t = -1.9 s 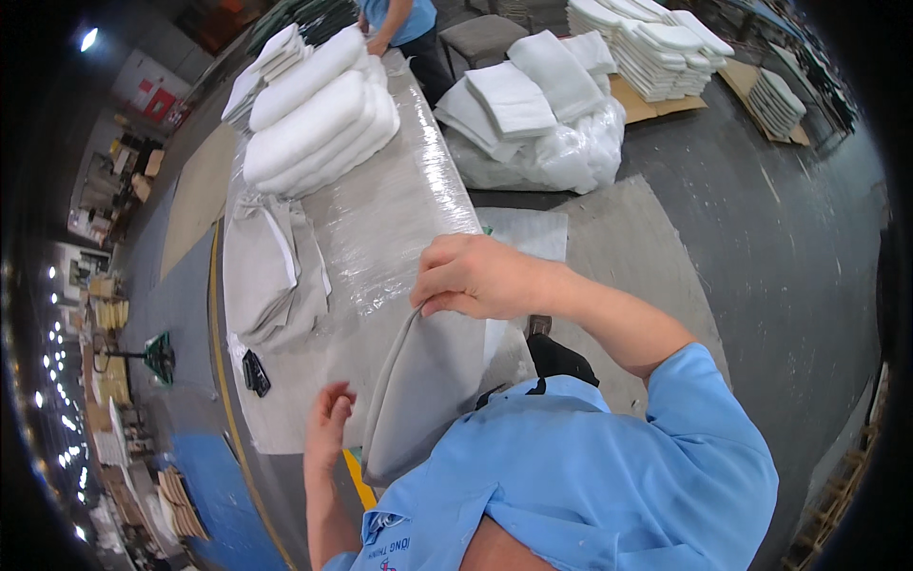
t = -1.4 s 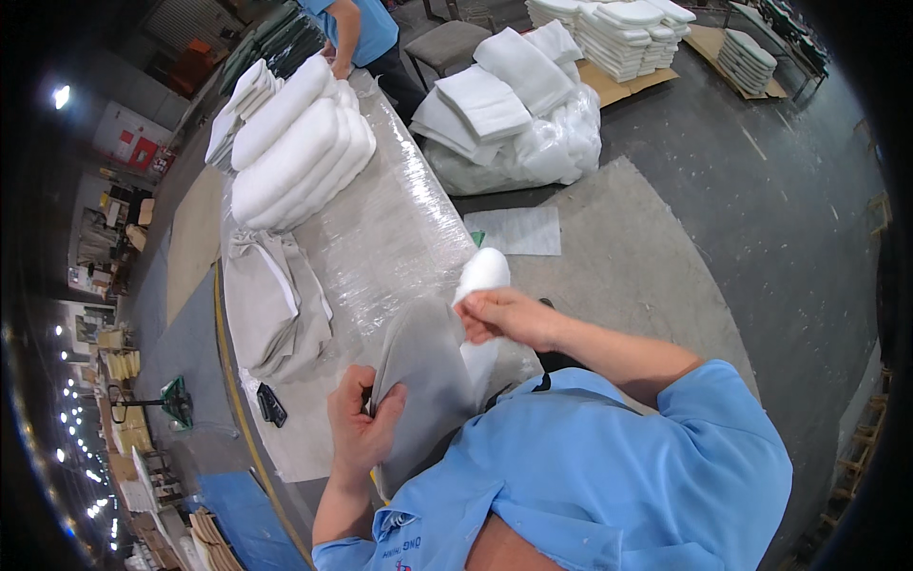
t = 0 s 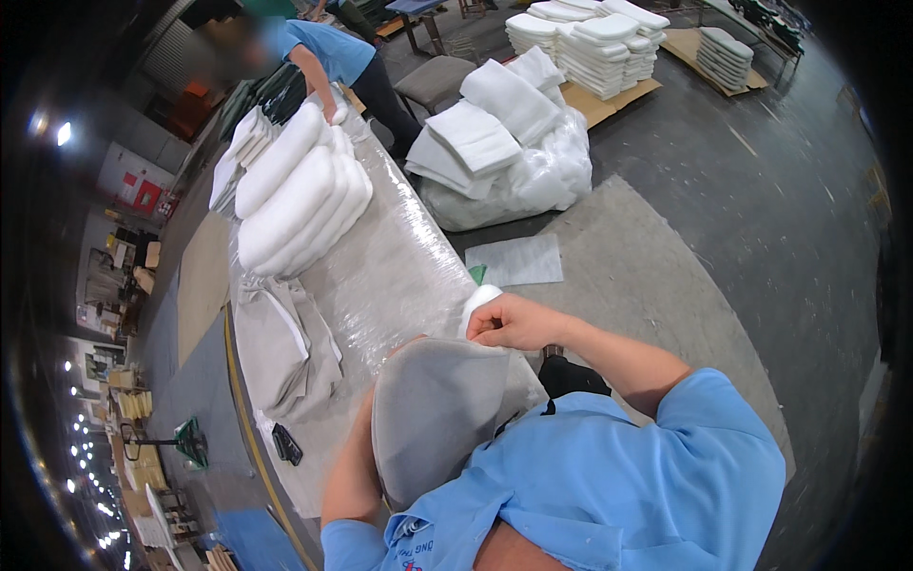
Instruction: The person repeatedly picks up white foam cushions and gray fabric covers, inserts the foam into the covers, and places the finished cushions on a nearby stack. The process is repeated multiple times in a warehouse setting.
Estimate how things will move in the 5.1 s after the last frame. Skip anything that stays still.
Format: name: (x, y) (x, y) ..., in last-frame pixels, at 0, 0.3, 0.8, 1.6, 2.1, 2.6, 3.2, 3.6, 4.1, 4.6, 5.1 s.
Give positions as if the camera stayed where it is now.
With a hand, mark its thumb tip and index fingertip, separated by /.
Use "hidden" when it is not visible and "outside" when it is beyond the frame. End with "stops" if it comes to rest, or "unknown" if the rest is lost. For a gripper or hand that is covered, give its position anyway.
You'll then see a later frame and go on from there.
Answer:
gray fabric cushion cover: (439, 407) (449, 396) (440, 398) (434, 397) (440, 396) (442, 393) (446, 377) (454, 356) (463, 341) (479, 378) (498, 394)
white foam cushion: (478, 304) (482, 303) (489, 309) (490, 305) (491, 303) (491, 306) (494, 297) (499, 295) hidden hidden hidden
left hand: (434, 352)/(436, 347) (458, 352)/(464, 347) (466, 333)/(477, 339) (473, 329)/(470, 335) (479, 332)/(474, 337) (485, 343)/(469, 350) (489, 317)/(485, 309) (498, 298)/(492, 303) (508, 289)/(508, 305) (509, 305)/(508, 321) (466, 356)/(469, 366)
right hand: (476, 345)/(474, 347) (483, 317)/(476, 323) (501, 343)/(500, 351) (489, 333)/(491, 344) (491, 337)/(486, 342) (491, 343)/(492, 342) (493, 329)/(498, 326) (504, 305)/(506, 316) (516, 295)/(511, 311) (515, 321)/(510, 325) (528, 313)/(518, 315)

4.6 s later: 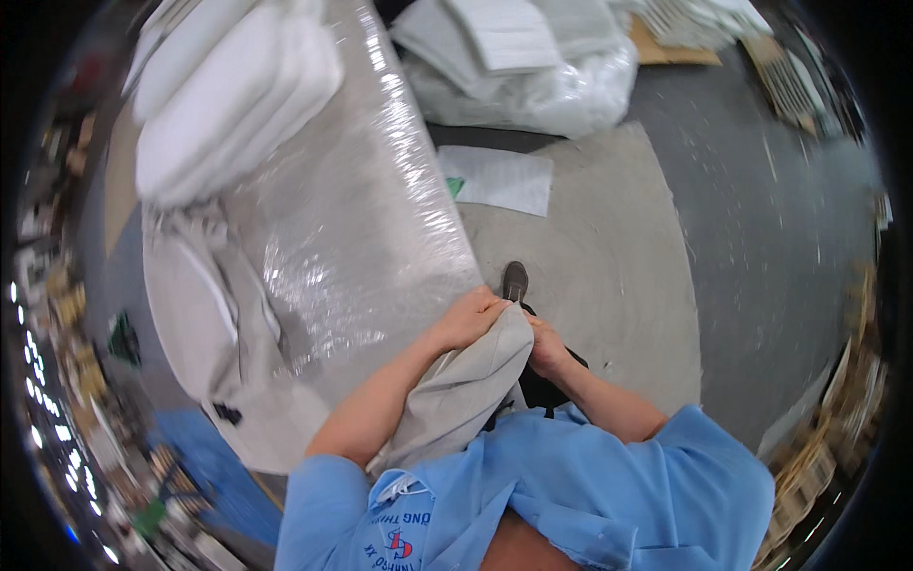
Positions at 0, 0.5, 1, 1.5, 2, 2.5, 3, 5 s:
gray fabric cushion cover: (456, 388) (473, 399) (445, 427) (389, 413) (385, 375) (466, 414) (480, 440) (460, 382)
white foam cushion: hidden hidden hidden hidden (241, 345) (458, 341) (466, 366) hidden
left hand: (513, 309)/(502, 319) (441, 350)/(440, 355) (415, 398)/(413, 403) (369, 448)/(375, 439) (316, 362)/(329, 350) (437, 399)/(430, 393) (463, 392)/(458, 402) (453, 327)/(458, 320)
right hand: (510, 319)/(501, 321) (531, 322)/(515, 310) (536, 400)/(469, 394) (445, 397)/(422, 376) (434, 436)/(430, 381) (541, 419)/(543, 405) (497, 388)/(496, 379) (516, 279)/(503, 289)

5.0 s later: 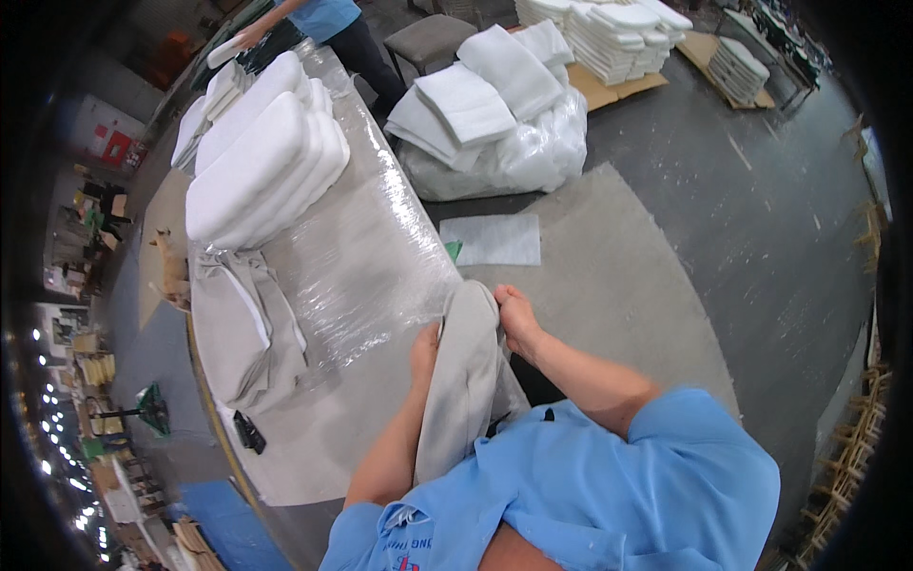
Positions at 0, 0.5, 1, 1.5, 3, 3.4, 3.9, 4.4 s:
gray fabric cushion cover: (461, 378) (516, 372) (515, 371) (464, 382) (512, 388) (532, 393) (527, 399) (493, 391)
left hand: (448, 327)/(454, 325) (475, 327)/(474, 337) (480, 309)/(478, 324) (447, 325)/(451, 334) (507, 314)/(496, 323) (519, 312)/(510, 318) (506, 319)/(500, 323) (499, 328)/(508, 322)
right hand: (495, 283)/(486, 293) (521, 275)/(502, 299) (514, 314)/(496, 333) (501, 319)/(493, 322) (517, 313)/(517, 316) (527, 312)/(531, 314) (509, 339)/(508, 340) (497, 333)/(489, 338)

